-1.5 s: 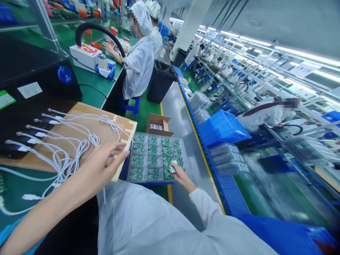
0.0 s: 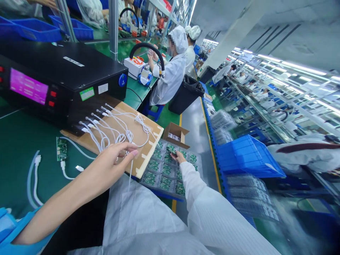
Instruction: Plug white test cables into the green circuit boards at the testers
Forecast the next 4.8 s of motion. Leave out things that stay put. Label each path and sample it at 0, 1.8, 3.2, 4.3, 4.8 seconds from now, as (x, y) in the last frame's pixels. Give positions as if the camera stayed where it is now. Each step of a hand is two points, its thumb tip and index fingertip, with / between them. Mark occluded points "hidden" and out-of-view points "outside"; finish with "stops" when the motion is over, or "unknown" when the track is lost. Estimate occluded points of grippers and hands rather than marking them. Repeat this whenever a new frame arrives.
handful of green circuit boards: (172, 150) (169, 160) hidden hidden hidden
green circuit board: (62, 148) (62, 148) hidden (11, 142) outside
white test cable: (66, 176) (66, 176) (51, 165) (30, 154) (25, 179)
right hand: (175, 147)/(174, 148) (173, 158)/(175, 160) (64, 151)/(64, 155) (30, 165)/(42, 159) (15, 161)/(14, 160)

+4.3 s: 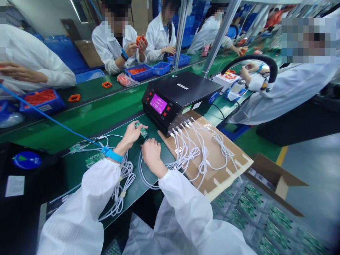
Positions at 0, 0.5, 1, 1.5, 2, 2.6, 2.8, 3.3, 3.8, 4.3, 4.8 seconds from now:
white test cable: (145, 140) (143, 153) (145, 153) (146, 154) (146, 156) (140, 142) (143, 155) (140, 155) (141, 156) (141, 156) (144, 153)
left hand: (143, 124)/(141, 121) (136, 122)/(137, 123) (137, 121)/(138, 124) (137, 121)/(138, 124) (142, 125)/(142, 126) (140, 118)/(142, 120) (135, 120)/(143, 120) (144, 119)/(150, 123) (149, 121)/(151, 122) (149, 124)/(150, 121) (149, 124)/(150, 122)
right hand: (143, 145)/(147, 144) (140, 141)/(140, 140) (142, 138)/(142, 139) (142, 138)/(142, 139) (143, 140)/(142, 140) (138, 150)/(138, 150) (143, 140)/(142, 140) (152, 127)/(147, 125) (151, 126)/(148, 125) (150, 125)/(149, 126) (147, 124)/(146, 125)

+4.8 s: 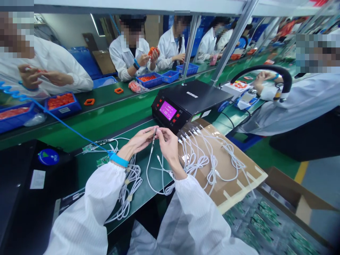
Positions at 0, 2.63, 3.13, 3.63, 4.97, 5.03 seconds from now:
stack of green circuit boards: hidden hidden hidden outside (150, 137) (149, 137)
white test cable: (150, 157) hidden hidden hidden (145, 172) (145, 172)
gray ribbon cable: (163, 163) hidden hidden hidden (159, 154) (159, 154)

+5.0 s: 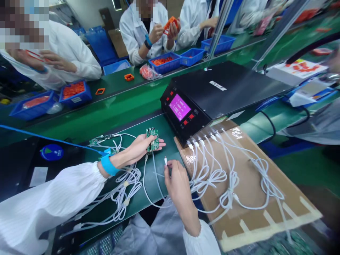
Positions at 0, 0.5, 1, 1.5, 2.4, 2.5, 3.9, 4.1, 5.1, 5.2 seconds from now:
stack of green circuit boards: (152, 140) (155, 146) (155, 147) (154, 148) (156, 147) (156, 147) (162, 154) (162, 156) stops
green circuit board: hidden hidden hidden hidden hidden hidden (176, 160) (177, 163) (178, 171) (178, 171)
white test cable: (166, 163) (166, 163) (165, 164) (164, 163) (166, 167) (166, 166) (172, 177) (172, 179) (172, 187) (173, 188)
gray ribbon cable: (160, 174) (160, 174) (160, 174) (160, 174) (160, 174) (161, 186) (199, 163) (196, 165) (195, 168) (194, 169)
left hand: (158, 135)/(161, 139) (164, 143)/(169, 144) (164, 146)/(168, 146) (163, 147)/(155, 152) (165, 148)/(162, 153) (165, 147)/(162, 152) (178, 146)/(176, 159) (178, 150)/(171, 164) (183, 162)/(171, 167) (184, 163)/(172, 167)
right hand: (167, 166)/(165, 166) (167, 165)/(165, 166) (166, 166)/(163, 167) (166, 166)/(164, 168) (170, 175)/(168, 172) (170, 184)/(166, 182) (185, 161)/(181, 153) (183, 161)/(179, 153) (182, 161)/(177, 158) (182, 161)/(176, 158)

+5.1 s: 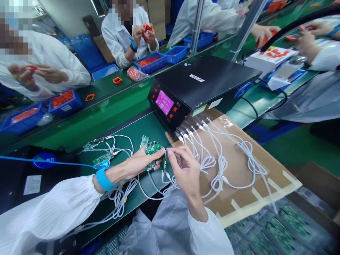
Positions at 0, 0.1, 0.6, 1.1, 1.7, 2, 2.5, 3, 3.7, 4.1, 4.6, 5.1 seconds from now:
stack of green circuit boards: (151, 150) (151, 151) (151, 151) (149, 152) (144, 139) (138, 139) (148, 154) (156, 159) (161, 161) (166, 163) stops
green circuit board: (165, 160) (164, 160) (165, 160) (160, 161) (152, 152) (154, 147) (156, 147) stops
white test cable: (163, 176) (163, 177) (164, 177) (162, 178) (155, 166) (155, 160) hidden hidden hidden hidden hidden hidden
white test cable: hidden hidden hidden hidden hidden hidden (168, 177) (165, 184) (178, 182) (179, 182) stops
gray ribbon cable: (169, 150) (169, 151) (168, 149) (165, 150) (158, 142) (159, 138) (166, 146) stops
gray ribbon cable: hidden hidden hidden hidden hidden hidden hidden hidden (184, 203) (185, 203) (187, 204) (192, 203)
left hand: (170, 152)/(161, 159) (170, 153)/(162, 159) (168, 152)/(162, 160) (169, 152)/(160, 161) (158, 135)/(152, 145) (148, 131)/(149, 136) (165, 150)/(159, 156) (168, 165)/(162, 166) unknown
right hand: (169, 151)/(165, 150) (170, 151)/(165, 150) (169, 149)/(166, 150) (167, 150)/(164, 150) (162, 141)/(160, 141) (162, 138)/(160, 136) (180, 192)/(172, 189) (178, 193)/(171, 189) (181, 192)/(178, 187) (184, 192)/(179, 189) (184, 191)/(179, 189) (185, 193)/(183, 188)

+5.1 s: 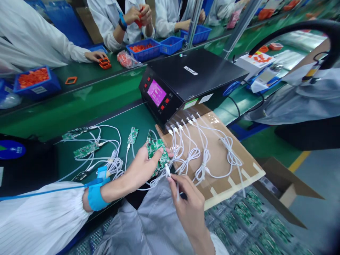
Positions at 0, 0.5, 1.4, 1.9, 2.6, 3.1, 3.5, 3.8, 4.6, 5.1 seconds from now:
stack of green circuit boards: (157, 153) (175, 152) (182, 154) (182, 152) (187, 156) (193, 157) (181, 153) (183, 156) (171, 149) (153, 146)
green circuit board: hidden hidden hidden hidden hidden (194, 170) (191, 169) (192, 174) (181, 165) (173, 148)
white test cable: (168, 172) (176, 175) (177, 187) hidden hidden (187, 187) (183, 186) (186, 192) (171, 181) (165, 163)
gray ribbon cable: (177, 191) (198, 174) (193, 157) (190, 153) (195, 154) (208, 156) (203, 159) (203, 161) (193, 153) (182, 141)
left hand: (167, 146)/(168, 150) (185, 149)/(185, 153) (187, 156)/(186, 160) (184, 158)/(185, 160) (188, 160)/(189, 158) (197, 159)/(198, 158) (202, 152)/(190, 163) (207, 155)/(191, 169) (195, 148)/(180, 159) (167, 140)/(163, 149)
right hand: (171, 182)/(169, 178) (199, 176)/(195, 171) (195, 158)/(193, 155) (192, 157)/(191, 154) (195, 157)/(194, 154) (208, 160)/(206, 157) (206, 163)/(205, 161) (204, 165)/(204, 162) (194, 158)/(192, 154) (181, 144)/(179, 143)

